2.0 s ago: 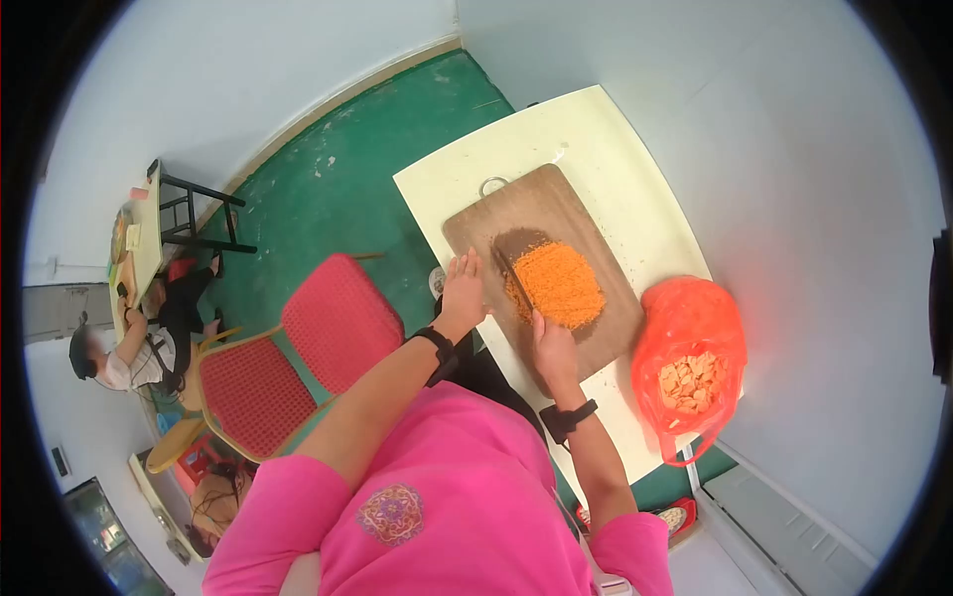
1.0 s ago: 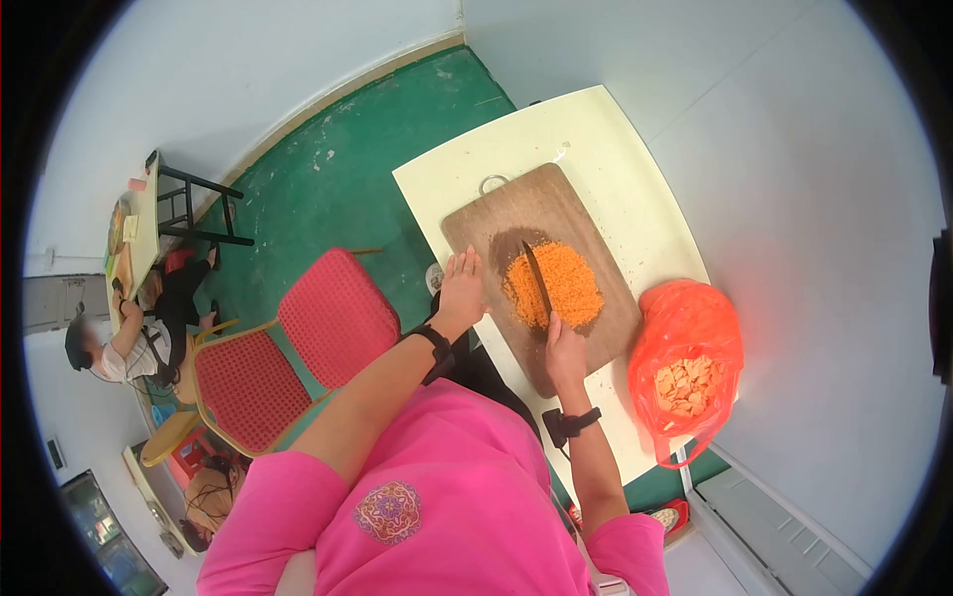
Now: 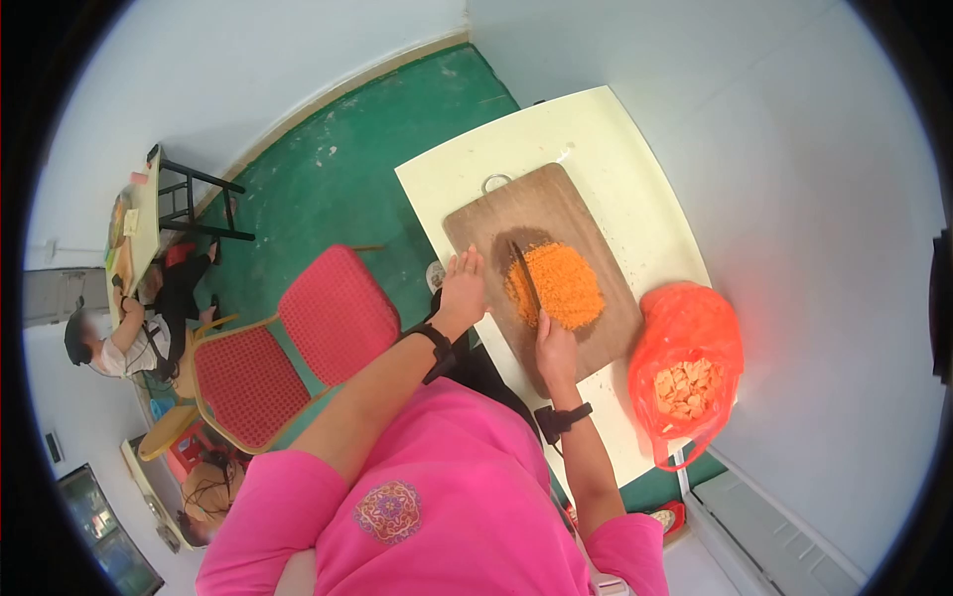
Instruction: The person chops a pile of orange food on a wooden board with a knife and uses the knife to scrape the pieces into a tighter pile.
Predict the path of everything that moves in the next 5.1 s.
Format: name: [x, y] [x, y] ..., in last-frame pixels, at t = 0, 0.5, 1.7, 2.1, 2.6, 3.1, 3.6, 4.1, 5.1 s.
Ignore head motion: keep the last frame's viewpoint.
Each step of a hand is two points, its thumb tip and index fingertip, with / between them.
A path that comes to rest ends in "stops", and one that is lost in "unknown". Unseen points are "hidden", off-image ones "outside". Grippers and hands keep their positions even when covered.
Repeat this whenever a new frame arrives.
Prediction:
dark-bladed kitchen cleaver: [530, 282] [528, 283] [523, 296] [522, 293] [529, 292] [528, 293] [522, 293] [519, 298] [534, 287]

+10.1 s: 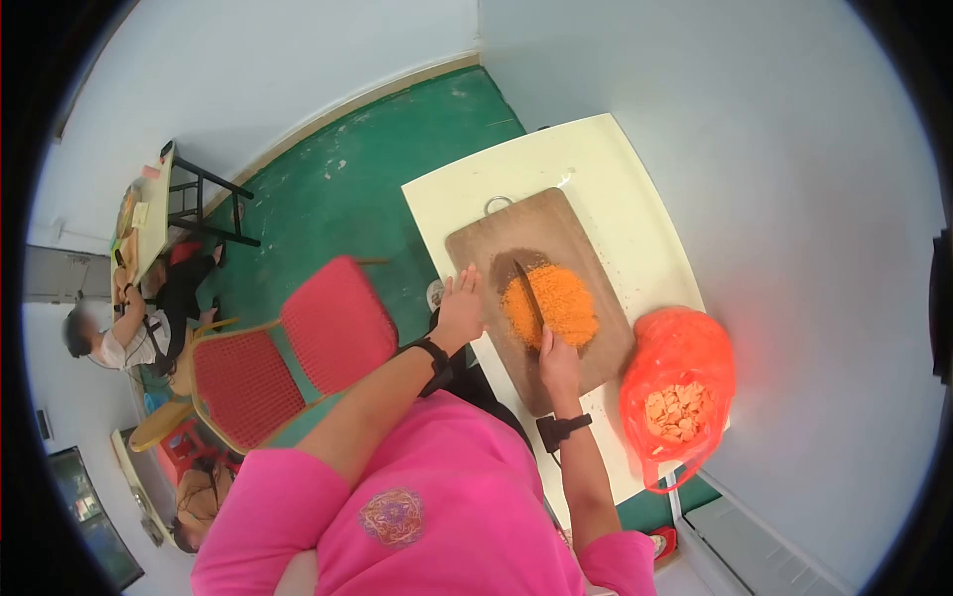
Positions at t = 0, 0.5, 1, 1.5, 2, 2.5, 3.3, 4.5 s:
dark-bladed kitchen cleaver: [533, 299] [541, 301] [538, 296] [544, 294] [537, 294] [542, 300] [547, 306] [552, 314]
right hand: [551, 330]/[551, 344] [555, 330]/[557, 342] [550, 328]/[553, 342] [551, 326]/[553, 339] [548, 325]/[552, 337] [552, 332]/[555, 345] [556, 337]/[559, 349] [567, 346]/[565, 356]

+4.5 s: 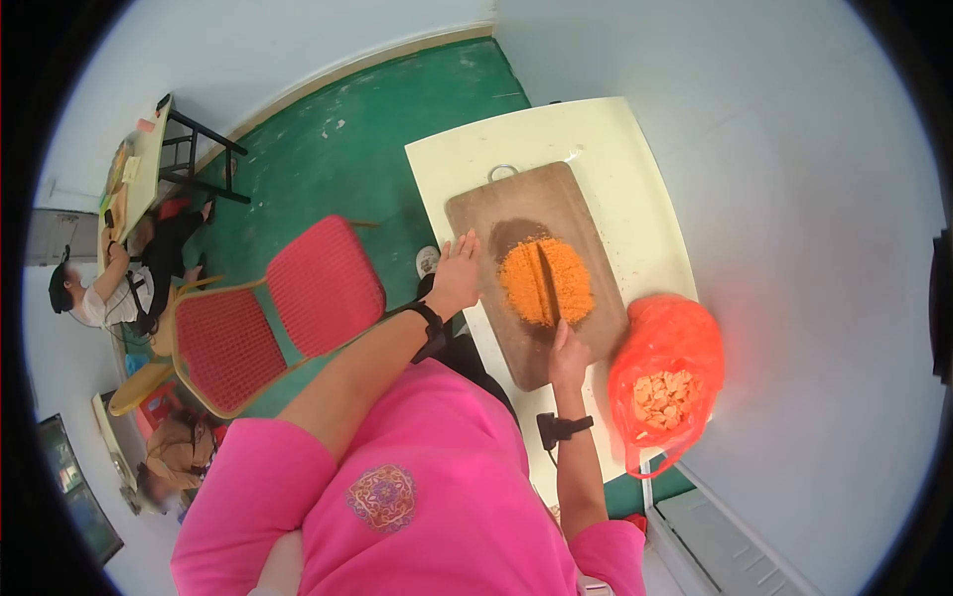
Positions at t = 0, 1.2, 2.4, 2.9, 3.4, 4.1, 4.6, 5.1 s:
dark-bladed kitchen cleaver: [551, 289] [545, 286] [522, 284] [534, 283] [549, 272] stops
right hand: [564, 322]/[560, 332] [554, 321]/[553, 330] [535, 317]/[538, 330] [541, 316]/[541, 329] [556, 306]/[555, 319] stops

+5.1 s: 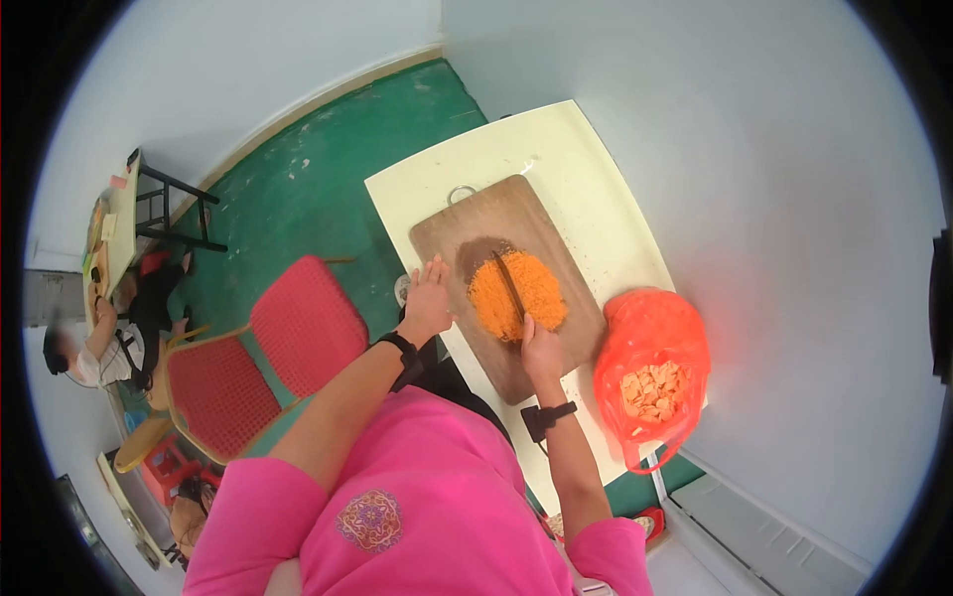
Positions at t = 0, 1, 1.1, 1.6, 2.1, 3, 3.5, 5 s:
dark-bladed kitchen cleaver: [514, 291] [525, 296] [516, 297] [514, 294] [513, 292] [512, 276] [525, 281] [535, 289]

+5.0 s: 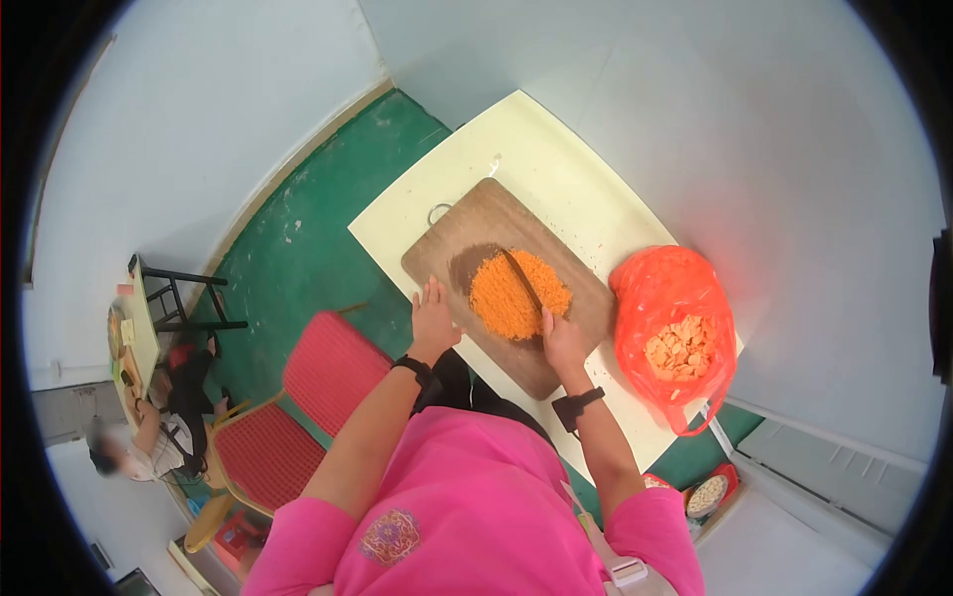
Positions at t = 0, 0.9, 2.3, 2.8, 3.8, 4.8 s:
left hand: [461, 332]/[439, 284] [461, 330]/[438, 282] [480, 329]/[442, 282] [463, 312]/[442, 281] [447, 315]/[442, 279] [452, 320]/[446, 283]

